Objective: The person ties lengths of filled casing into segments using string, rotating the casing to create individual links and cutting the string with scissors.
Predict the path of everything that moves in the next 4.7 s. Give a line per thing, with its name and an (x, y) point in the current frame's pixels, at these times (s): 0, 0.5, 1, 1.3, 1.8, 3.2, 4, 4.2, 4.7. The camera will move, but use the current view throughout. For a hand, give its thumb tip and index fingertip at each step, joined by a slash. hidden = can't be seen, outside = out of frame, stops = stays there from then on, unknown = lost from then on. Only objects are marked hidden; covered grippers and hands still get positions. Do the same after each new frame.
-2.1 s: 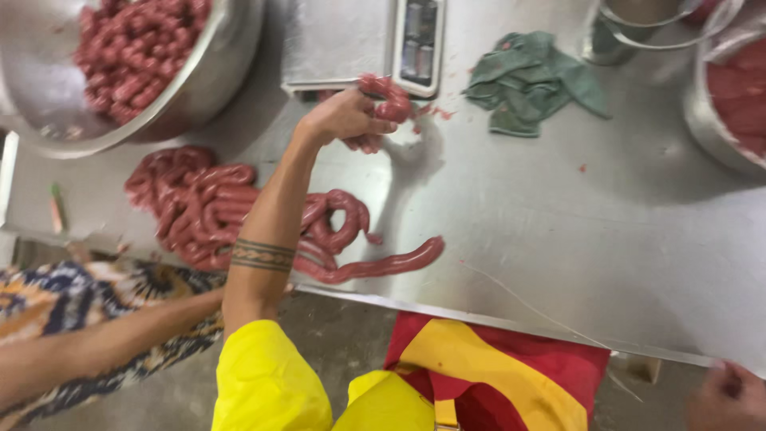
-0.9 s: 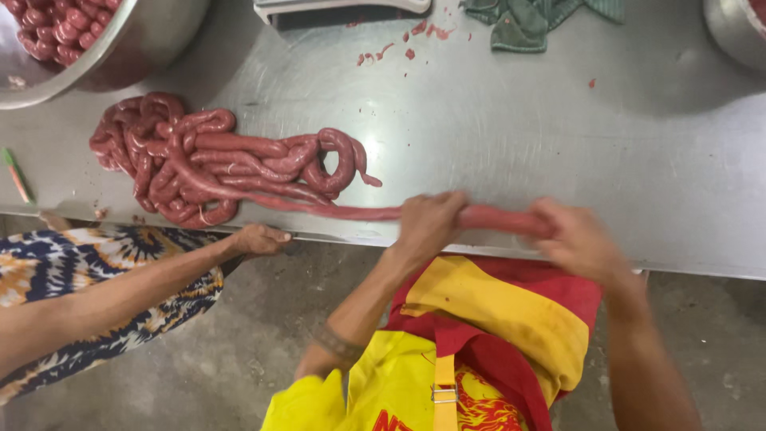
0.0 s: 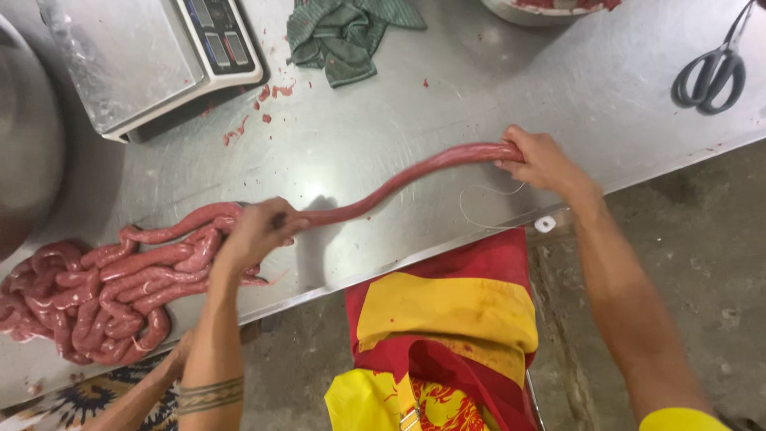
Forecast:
long filled sausage casing: (393, 186) (368, 120) (368, 120) (369, 118) (365, 114) (351, 134) (379, 182) (395, 166) (396, 172)
thin white string: (464, 204) (505, 203) (458, 206) (478, 210) (504, 185) (454, 197) stops
left hand: (302, 219)/(288, 221) (337, 205)/(326, 185) (443, 197)/(442, 185) (451, 174)/(448, 175) (425, 178)/(427, 179) (305, 199)/(289, 199) (338, 271)/(313, 250) (368, 221)/(355, 203) (397, 193)/(388, 159)
right hand: (500, 158)/(510, 139) (542, 268)/(523, 253) (487, 231)/(478, 223) (504, 249)/(494, 246) (580, 227)/(569, 227) (508, 192)/(517, 185) (488, 135)/(484, 96) (372, 196)/(363, 169) (504, 136)/(518, 104)

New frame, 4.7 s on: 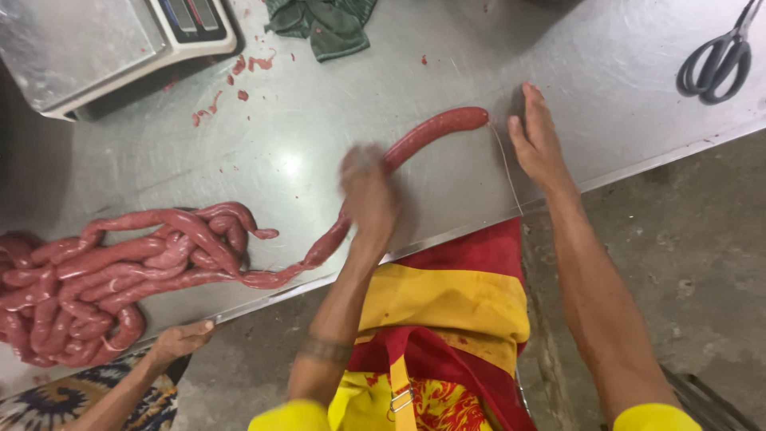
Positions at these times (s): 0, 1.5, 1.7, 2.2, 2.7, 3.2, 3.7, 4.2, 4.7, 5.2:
long filled sausage casing: (390, 160) (382, 186) (382, 185) (434, 141) (360, 202) (420, 138) (398, 160) (396, 158) (385, 172) (377, 174)
thin white string: (507, 170) (551, 190) (528, 215) (513, 216) (496, 218) (519, 253) (506, 169) (520, 250) (505, 170) (500, 259)
left hand: (392, 184)/(382, 148) (462, 131)/(459, 104) (461, 129)/(460, 108) (437, 158)/(461, 145) (424, 138)/(418, 116) (427, 150)/(445, 144) (411, 166)/(400, 118) (404, 159)/(413, 139) (397, 180)/(383, 135) (387, 171)/(383, 146)
right hand: (505, 122)/(519, 86) (473, 195)/(484, 149) (587, 305)/(579, 292) (679, 331)/(668, 315) (435, 200)/(441, 157) (648, 388)/(643, 370) (553, 142)/(574, 118) (636, 369)/(626, 357) (581, 158)/(597, 133) (601, 364)/(594, 353)

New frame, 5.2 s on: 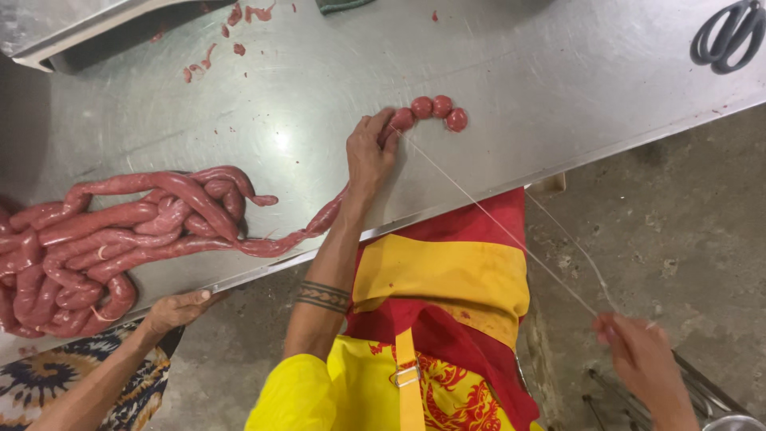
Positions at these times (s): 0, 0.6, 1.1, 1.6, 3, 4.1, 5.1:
long filled sausage casing: (385, 134) (388, 148) (384, 141) (368, 176) (409, 117) (412, 119) (422, 126)
thin white string: (503, 227) (496, 166) (491, 236) (457, 215) (528, 109) (534, 116) (485, 166)
left hand: (395, 133)/(392, 105) (397, 158)/(373, 108) (387, 150)/(379, 118) (358, 217)/(338, 178) (415, 128)/(402, 74) (415, 134)/(408, 117) (417, 137)/(416, 135)
right hand: (599, 327)/(592, 317) (537, 127)/(570, 87) (606, 354)/(599, 345) (498, 192)/(528, 151) (580, 85)/(616, 49) (653, 122)/(668, 99) (513, 122)/(563, 78)

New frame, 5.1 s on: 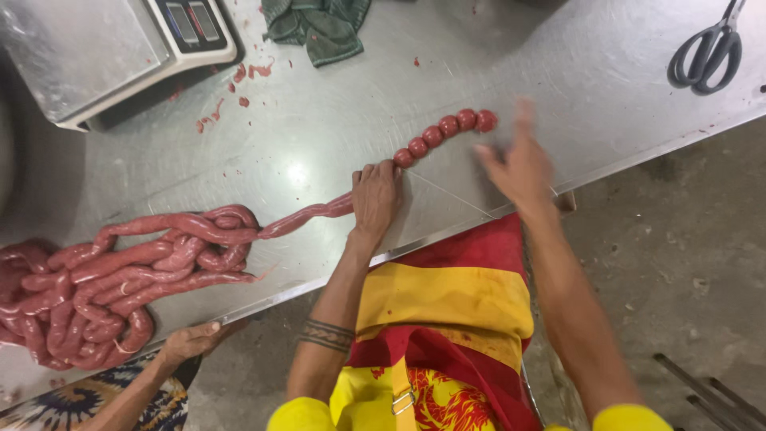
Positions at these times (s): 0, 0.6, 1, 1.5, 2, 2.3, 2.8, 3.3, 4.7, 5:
long filled sausage casing: (400, 160) (402, 141) (395, 171) (383, 163) (389, 169) (383, 167) (391, 167) (354, 198) (387, 123) (376, 124)
thin white string: (455, 195) (556, 285) (471, 168) (468, 228) (474, 175) (405, 216) (491, 261) (454, 164) stops
left hand: (396, 171)/(396, 169) (394, 161)/(414, 144) (368, 121)/(374, 121) (388, 144)/(385, 128) (378, 144)/(374, 145) (382, 155)/(370, 149) (396, 163)/(387, 146) (235, 247)/(228, 233) (364, 201)/(336, 169) (438, 99)/(419, 99)
right hand: (485, 152)/(528, 110) (707, 361)/(700, 339) (479, 141)/(485, 116) (633, 361)/(629, 348) (522, 131)/(544, 101) (450, 287)/(435, 242) (623, 347)/(615, 330) unknown

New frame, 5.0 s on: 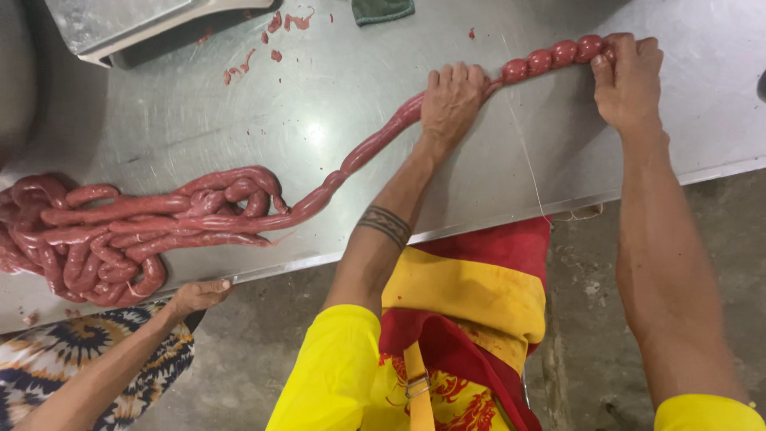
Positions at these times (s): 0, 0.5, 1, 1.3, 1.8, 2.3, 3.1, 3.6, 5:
long filled sausage casing: (419, 108) (443, 111) (426, 117) (420, 133) (405, 156) (407, 144) (481, 115) (449, 125) (425, 133)
thin white string: (527, 156) (527, 156) (527, 156) (527, 156) (527, 156) (527, 156) (589, 216) hidden hidden
left hand: (493, 90)/(471, 87) (439, 119)/(425, 120) (377, 161)/(358, 165) (352, 205)/(325, 199) (349, 237)/(341, 231) (357, 229)/(342, 232) (465, 139)/(475, 126) (446, 139)/(443, 97) (422, 145)/(416, 128)
right hand: (598, 66)/(606, 55) (594, 63)/(603, 52) (592, 66)/(601, 52) (580, 76)/(590, 60) (321, 247)/(304, 211) (504, 112)/(523, 88) (715, 378)/(725, 353) (509, 130)/(505, 109) (556, 349)/(543, 322)

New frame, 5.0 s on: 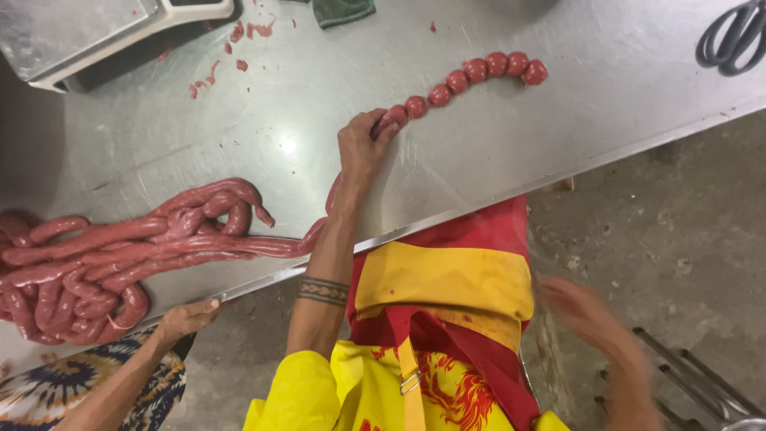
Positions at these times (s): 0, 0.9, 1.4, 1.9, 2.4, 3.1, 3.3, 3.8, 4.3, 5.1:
long filled sausage casing: (397, 116) (387, 139) (398, 127) (378, 141) (375, 134) (374, 136) (372, 136) (371, 139) (359, 147) (388, 136)
thin white string: hidden (511, 163) (495, 239) (442, 156) (499, 291) (468, 196) (468, 235) (481, 180) (438, 213) (460, 217)
left hand: (395, 128)/(388, 112) (383, 152)/(358, 113) (380, 151)/(387, 141) (362, 173)/(330, 137) (355, 169)/(365, 152) (345, 178)/(319, 153) (343, 173)/(332, 160) (343, 201)/(342, 175) (337, 188)/(318, 168) (354, 187)/(329, 160)
right hand: (544, 313)/(529, 289) (433, 135)/(433, 125) (654, 358)/(650, 337) (459, 105)/(468, 88) (635, 374)/(634, 351) (377, 225)/(364, 191) (582, 315)/(576, 294) (683, 222)/(706, 199) (390, 257)/(379, 215) (529, 110)/(573, 66)

